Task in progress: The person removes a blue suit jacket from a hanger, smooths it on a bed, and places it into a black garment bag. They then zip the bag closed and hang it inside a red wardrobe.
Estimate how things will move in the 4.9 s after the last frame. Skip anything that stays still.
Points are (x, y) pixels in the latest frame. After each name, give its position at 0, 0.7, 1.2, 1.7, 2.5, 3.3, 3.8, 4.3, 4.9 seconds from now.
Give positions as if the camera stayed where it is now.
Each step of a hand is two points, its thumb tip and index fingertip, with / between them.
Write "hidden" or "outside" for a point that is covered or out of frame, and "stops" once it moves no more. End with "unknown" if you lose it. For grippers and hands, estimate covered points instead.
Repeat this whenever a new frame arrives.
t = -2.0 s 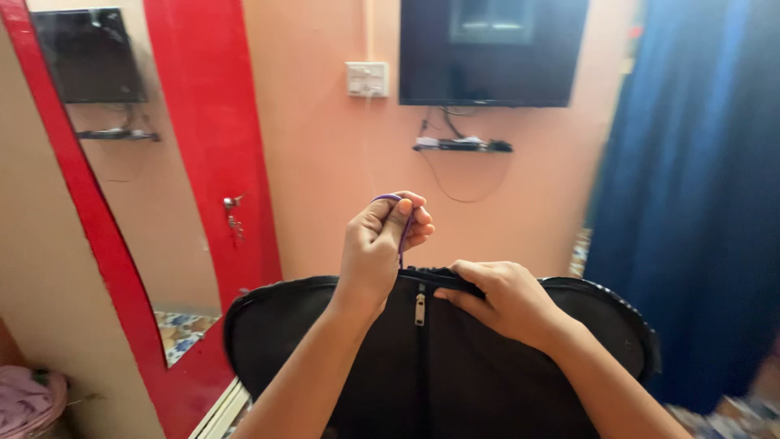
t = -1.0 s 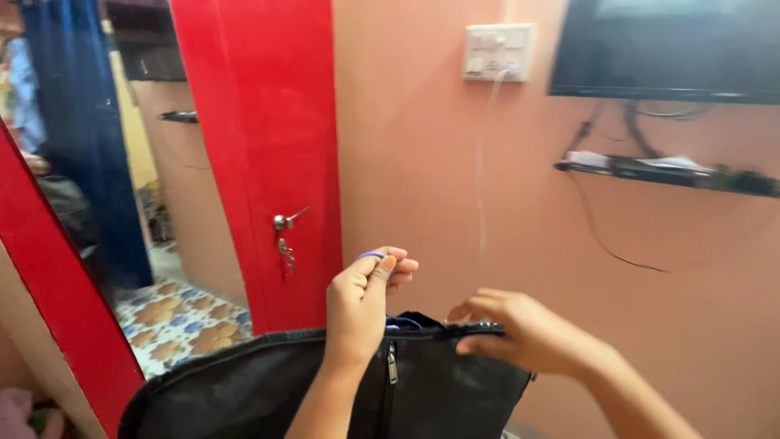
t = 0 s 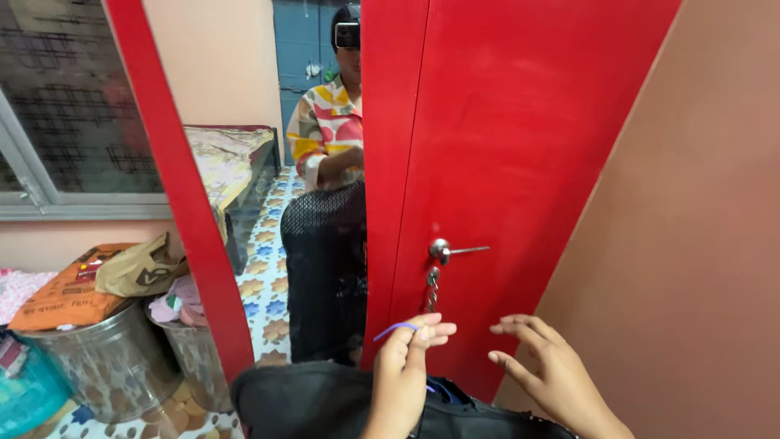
black garment bag on purple hanger: (353, 412) (411, 326) (430, 317) (432, 323) (422, 327) (405, 339) (406, 342) (408, 348) (397, 334)
red wardrobe door with handle: (506, 183) (480, 176) (471, 174) (456, 174) (466, 177) (463, 191) (474, 200) (560, 215) (558, 203)
left hand: (424, 326)/(440, 318) (400, 250)/(409, 242) (408, 247)/(413, 240) (415, 246)/(419, 239) (400, 247)/(405, 240) (382, 244)/(393, 246) (397, 244)/(408, 252) (400, 244)/(413, 245) (402, 242)/(415, 240)
right hand: (492, 355)/(493, 325) (423, 265)/(432, 252) (430, 257)/(439, 267) (433, 255)/(427, 272) (434, 256)/(429, 275) (455, 268)/(448, 281) (484, 279)/(482, 290) (545, 277)/(541, 264) (451, 290)/(461, 266)

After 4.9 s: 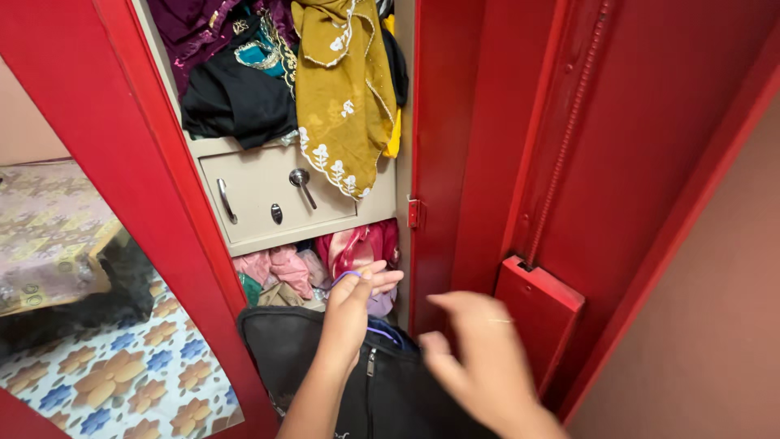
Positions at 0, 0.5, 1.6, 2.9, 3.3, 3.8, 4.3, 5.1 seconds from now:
black garment bag on purple hanger: (372, 400) (309, 348) (221, 303) outside outside outside outside outside
red wardrobe door with mirror: (85, 256) (85, 256) outside outside hidden outside outside outside
left hand: (367, 273)/(386, 265) (261, 254)/(272, 246) (129, 318)/(82, 334) outside unknown
right hand: (436, 346)/(446, 311) (357, 305)/(352, 286) (260, 262)/(239, 242) outside outside outside outside outside

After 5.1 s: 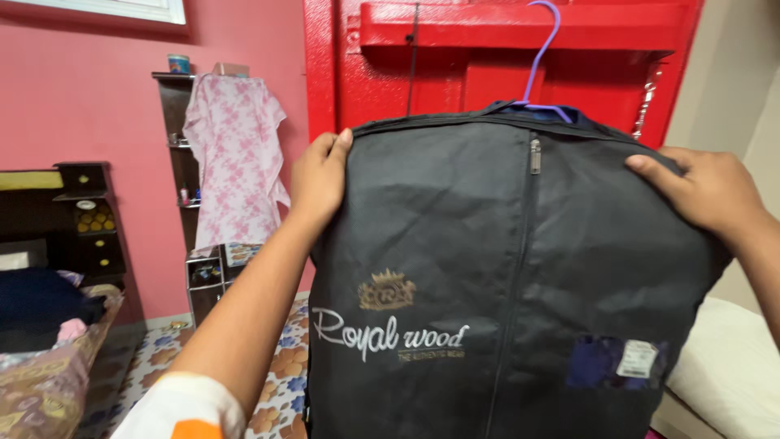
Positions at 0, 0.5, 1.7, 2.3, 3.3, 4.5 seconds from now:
black garment bag on purple hanger: (512, 317) (518, 341) (518, 333) (513, 325) (498, 364) (495, 342)
left hand: (353, 136)/(344, 153) (349, 125)/(338, 140) (310, 404)/(306, 380) (305, 395)/(298, 375) (307, 381)/(284, 400) (456, 423)/(443, 377)
right hand: (637, 162)/(652, 163) (671, 162)/(673, 179) outside/(320, 430) outside/(241, 378) (547, 251)/(576, 183) outside/(568, 407)

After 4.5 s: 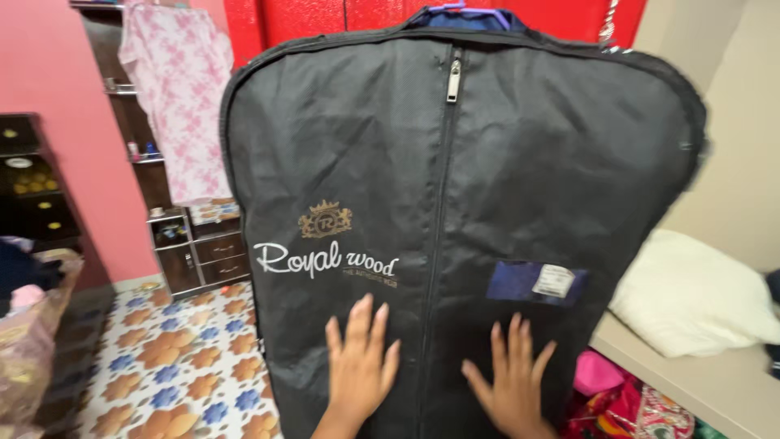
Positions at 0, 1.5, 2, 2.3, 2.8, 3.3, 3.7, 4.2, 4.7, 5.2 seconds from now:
black garment bag on purple hanger: (433, 268) (427, 281) (429, 287) (436, 306) (407, 355) (362, 293) (362, 280) (353, 282) (340, 295) (367, 292)
left hand: (396, 343)/(381, 304) (439, 273)/(379, 240) (429, 378)/(389, 335) outside/(361, 396) (207, 382)/(158, 378) (188, 372)/(198, 366) (155, 370)/(173, 354) (163, 368)/(181, 353) (149, 389)/(164, 373) (151, 416)/(157, 402)
right hand: (464, 363)/(499, 319) (508, 259)/(548, 226) (482, 385)/(517, 350) outside (324, 245)/(321, 184) (209, 201)/(176, 131) (213, 378)/(152, 342) (192, 385)/(154, 322) (165, 162)/(143, 86) (327, 418)/(285, 382)

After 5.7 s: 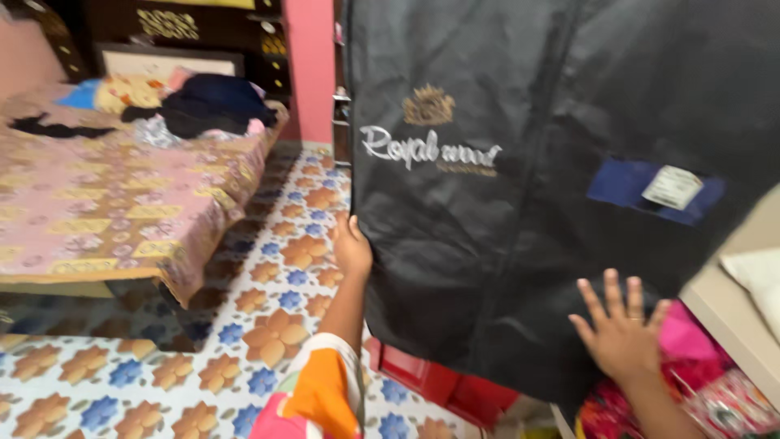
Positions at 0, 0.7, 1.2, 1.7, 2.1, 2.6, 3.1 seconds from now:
black garment bag on purple hanger: (530, 177) (530, 199) (511, 197) (513, 201) (519, 197) (532, 205) (498, 193)
left hand: (355, 217)/(350, 218) (344, 251)/(347, 256) (343, 291)/(335, 293) (337, 295)/(328, 296) (335, 335)/(332, 334) (311, 348)/(307, 347) (287, 342)/(285, 336)
right hand: (572, 320)/(582, 280) (620, 325)/(649, 340) (545, 357)/(562, 356) (549, 364)/(564, 364) (522, 354)/(580, 400) (358, 317)/(379, 279) (385, 236)/(386, 206)

